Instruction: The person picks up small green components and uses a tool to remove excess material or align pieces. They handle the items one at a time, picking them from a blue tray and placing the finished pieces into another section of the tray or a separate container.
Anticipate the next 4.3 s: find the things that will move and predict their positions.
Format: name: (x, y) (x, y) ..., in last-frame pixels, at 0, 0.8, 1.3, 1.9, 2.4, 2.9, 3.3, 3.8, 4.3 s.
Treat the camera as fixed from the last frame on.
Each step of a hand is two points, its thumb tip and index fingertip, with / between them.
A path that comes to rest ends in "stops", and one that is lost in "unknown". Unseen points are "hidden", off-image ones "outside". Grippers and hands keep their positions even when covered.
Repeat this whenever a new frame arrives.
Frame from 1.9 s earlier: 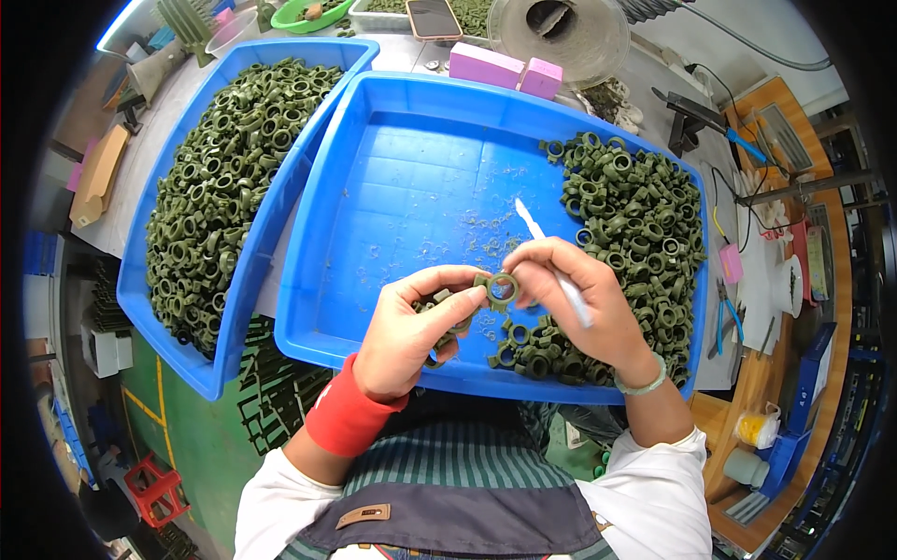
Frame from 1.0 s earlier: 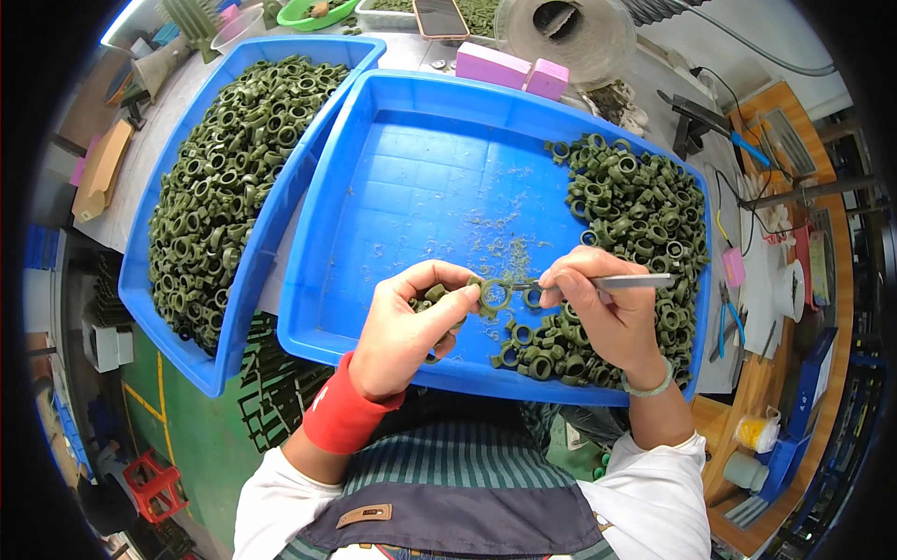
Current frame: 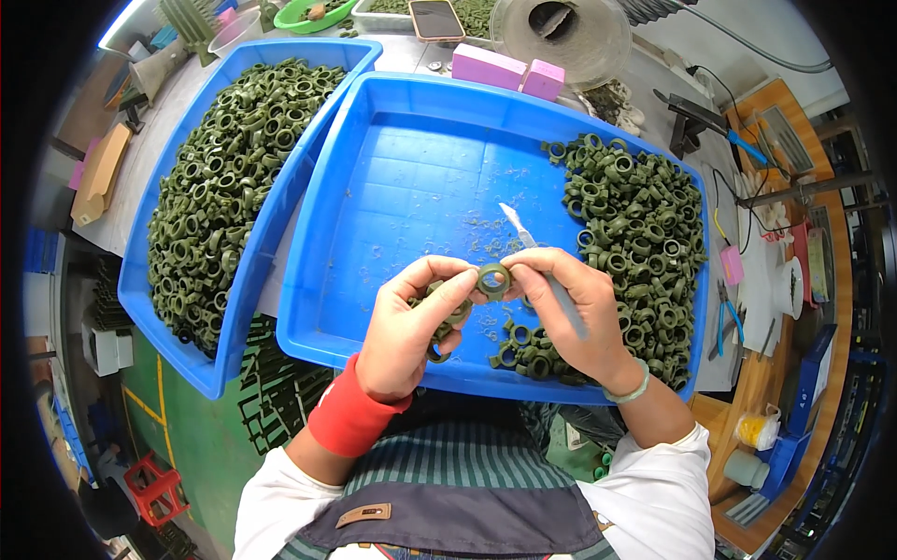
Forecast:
metal scalpel: (545, 270) (556, 259) (548, 269) (554, 277) (541, 262) (537, 274) (536, 267) (531, 288) (526, 279)
green plastic ring: hidden hidden hidden (536, 296) (487, 302) (483, 285) (486, 282) (469, 277) (445, 312)
green plastic ring: (519, 333) (519, 333) (519, 333) (519, 333) (519, 333) (519, 333) (519, 333) (519, 333) (493, 306)
left hand: (468, 281)/(475, 272) (479, 298)/(478, 275) (480, 302)/(479, 280) (286, 200)/(282, 169) (473, 298)/(478, 282) (463, 289)/(464, 270) (465, 295)/(465, 276) (448, 286)/(459, 262) (484, 312)/(487, 289)
right hand: (512, 282)/(509, 262) (513, 289)/(524, 264) (519, 290)/(519, 273) (545, 293)/(552, 287) (506, 288)/(512, 274) (500, 301)/(499, 276) (501, 300)/(496, 276) (521, 314)/(514, 303) (513, 314)/(513, 300)

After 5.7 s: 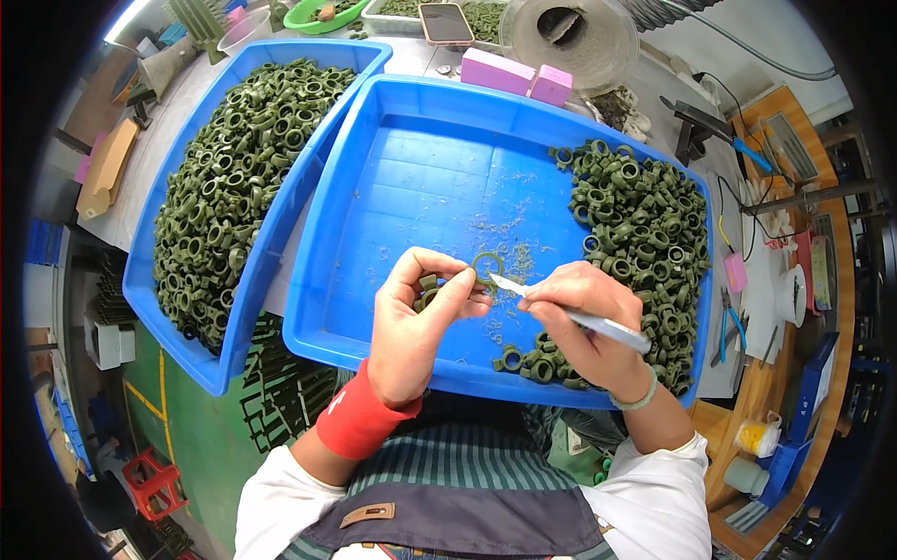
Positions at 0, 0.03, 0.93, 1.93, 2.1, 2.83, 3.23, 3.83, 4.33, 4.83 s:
metal scalpel: (569, 311) (568, 316) (566, 269) (533, 332) (508, 338) (557, 281) (545, 283) (554, 274) (597, 259) (584, 278)
green plastic ring: (428, 290) (428, 290) (447, 299) hidden hidden hidden hidden hidden hidden hidden
green plastic ring: (486, 269) (487, 269) (506, 286) (472, 262) (461, 267) hidden hidden hidden hidden hidden
green plastic ring: (510, 358) (510, 358) (510, 358) (510, 358) (508, 360) (493, 300) (496, 289) (501, 287) (490, 304) (495, 307)
left hand: (466, 277)/(463, 271) (465, 276)/(463, 270) (490, 303)/(488, 272) (446, 265)/(454, 250) (441, 261)/(453, 250) (475, 285)/(478, 284) (477, 290)/(481, 277) (483, 301)/(484, 279) (475, 300)/(489, 279) (478, 303)/(493, 281)
right hand: (531, 307)/(535, 296) (527, 311)/(532, 298) (522, 283)/(532, 268) (519, 339)/(516, 329) (517, 348)/(511, 347) (523, 286)/(514, 271) (506, 310)/(510, 287) (521, 288)/(516, 270) (578, 259)/(554, 255) (554, 279)/(541, 281)

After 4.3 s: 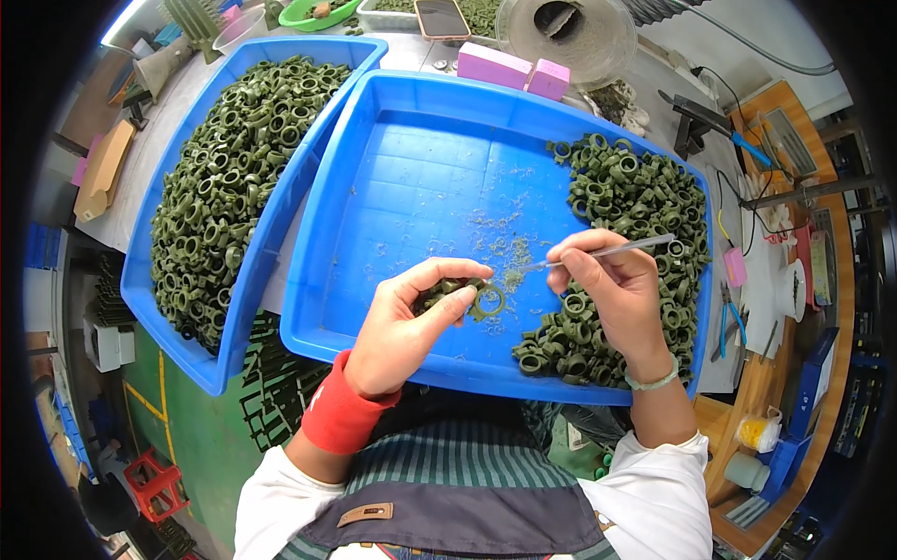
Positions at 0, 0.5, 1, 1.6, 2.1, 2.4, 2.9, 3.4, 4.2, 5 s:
metal scalpel: (596, 253) (582, 272) (576, 316) (571, 262) (556, 261) (560, 270) (561, 263) (588, 256) (572, 309) (548, 268)
green plastic ring: (488, 300) (492, 303) (490, 279) (458, 305) hidden hidden hidden hidden hidden hidden
green plastic ring: hidden hidden hidden hidden (512, 283) (507, 277) (499, 273) (485, 300) (482, 286) (499, 279)
left hand: (473, 296)/(487, 275) (476, 298)/(491, 277) (470, 282)/(477, 253) (457, 271)/(466, 264) (493, 294)/(498, 280) (479, 282)/(490, 274) (479, 288)/(478, 267) (471, 287)/(489, 275) (466, 275)/(477, 256) (475, 284)/(480, 259)
right hand: (576, 253)/(552, 250) (553, 274)/(539, 276) (523, 317)/(533, 304) (577, 268)/(570, 267) (523, 275)/(524, 264) (522, 278)/(513, 266) (523, 284)/(524, 261) (575, 248)/(547, 258) (520, 315)/(525, 304) (517, 282)/(508, 265)

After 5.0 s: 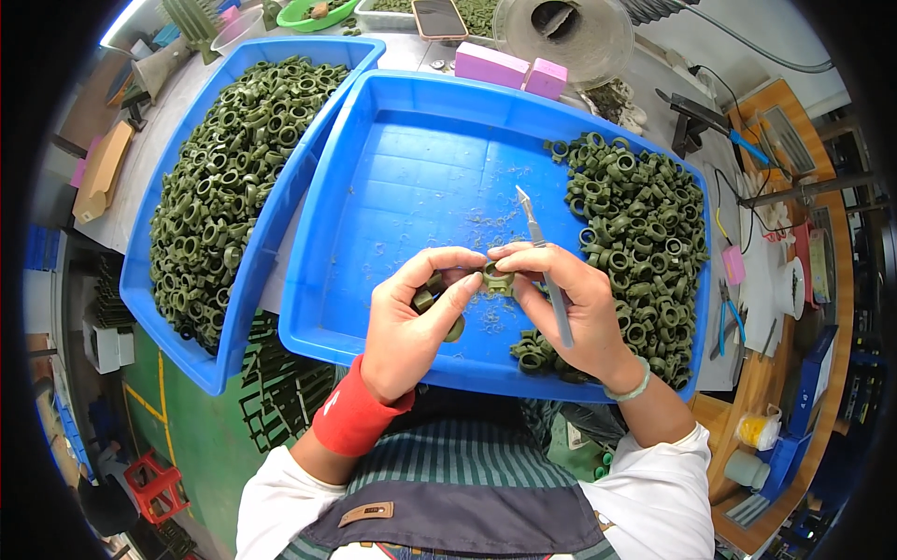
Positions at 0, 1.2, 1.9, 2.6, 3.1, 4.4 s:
metal scalpel: (545, 266) (547, 269) (550, 254) (589, 312) (668, 340) (637, 345)
green plastic ring: hidden (498, 282) (501, 280) (540, 318) hidden (548, 296)
left hand: (472, 282)/(477, 257) (477, 279)/(489, 270) (482, 300)/(486, 276) (515, 314)/(522, 301) (542, 319)/(549, 306) (521, 296)/(529, 285)
right hand: (514, 280)/(505, 263) (511, 286)/(507, 269) (517, 275)/(512, 256) (560, 315)/(562, 300) (678, 329)/(649, 319) (624, 319)/(604, 289)

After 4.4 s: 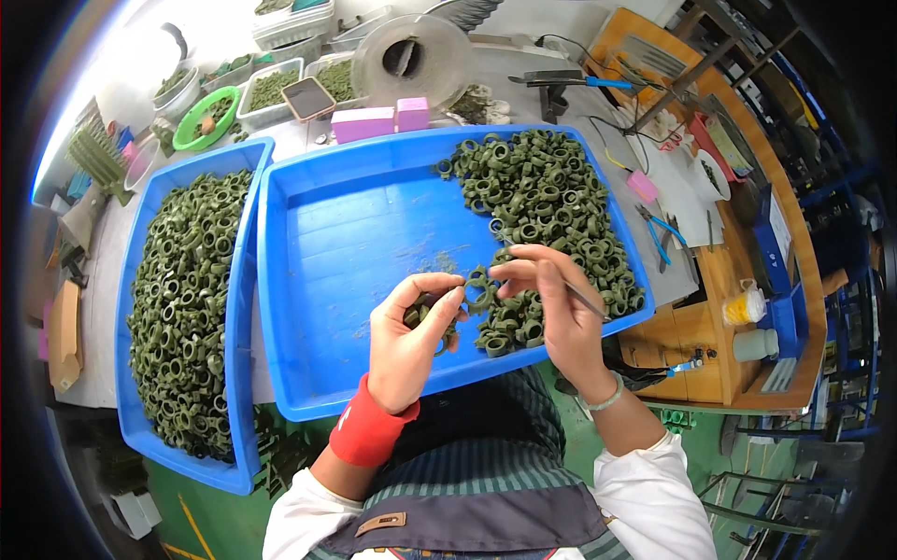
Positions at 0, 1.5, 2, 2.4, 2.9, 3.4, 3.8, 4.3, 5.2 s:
metal scalpel: (563, 283) (523, 304) (503, 299) (534, 253) (497, 264) (528, 274) (527, 281) (556, 278) (542, 290)
green plastic ring: (478, 284) (483, 309) (465, 316) hidden hidden hidden hidden hidden hidden
green plastic ring: hidden hidden hidden hidden hidden (475, 295) (468, 303) (465, 312) (463, 322)
left hand: (457, 294)/(459, 283) (466, 310)/(468, 299) (447, 311)/(453, 304) (229, 257)/(226, 248) (374, 301)/(373, 278) (450, 300)/(459, 290) (448, 305)/(457, 284) (451, 310)/(457, 292) (454, 307)/(455, 296)
right hand: (541, 268)/(515, 256) (509, 314)/(487, 293) (488, 304)/(468, 301) (519, 240)/(491, 233) (488, 285)/(493, 274) (491, 286)/(490, 280) (486, 311)/(490, 292) (535, 262)/(500, 238) (513, 298)/(500, 303)

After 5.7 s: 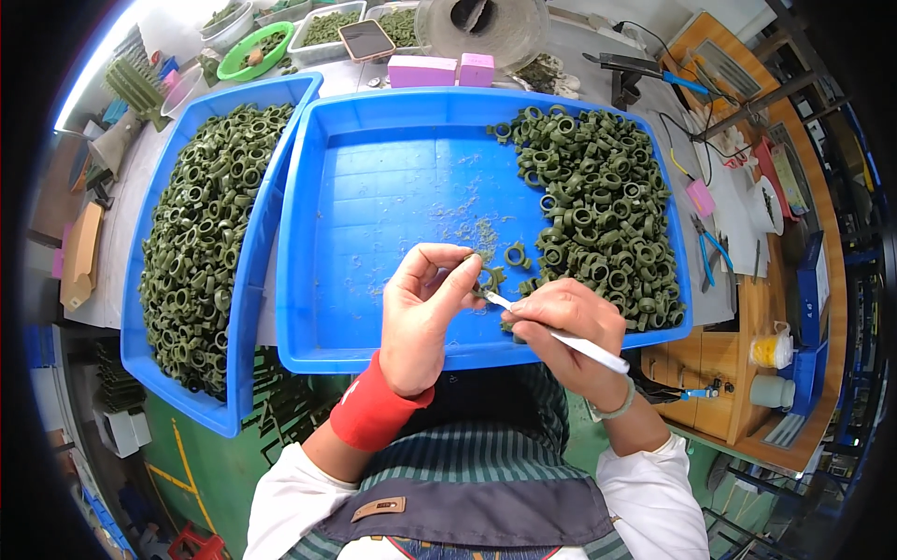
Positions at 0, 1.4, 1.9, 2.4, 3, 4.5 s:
metal scalpel: (556, 332) (544, 267) (539, 279) (544, 271) (529, 260) (558, 269)
green plastic ring: (486, 279) hidden (440, 288) (433, 291) hidden hidden
green plastic ring: (516, 255) (496, 286) (489, 279) (491, 274) (434, 294) hidden
green plastic ring: hidden hidden hidden hidden (516, 261) (475, 319)
left hand: (470, 267)/(469, 255) (454, 271)/(464, 254) (469, 280)/(474, 270) (467, 288)/(471, 263) (435, 262)/(452, 259) (470, 296)/(481, 295)
right hand: (511, 326)/(521, 313) (507, 277)/(510, 268) (500, 296)/(502, 276) (508, 282)/(503, 261) (522, 273)/(524, 259) (522, 281)/(509, 289)

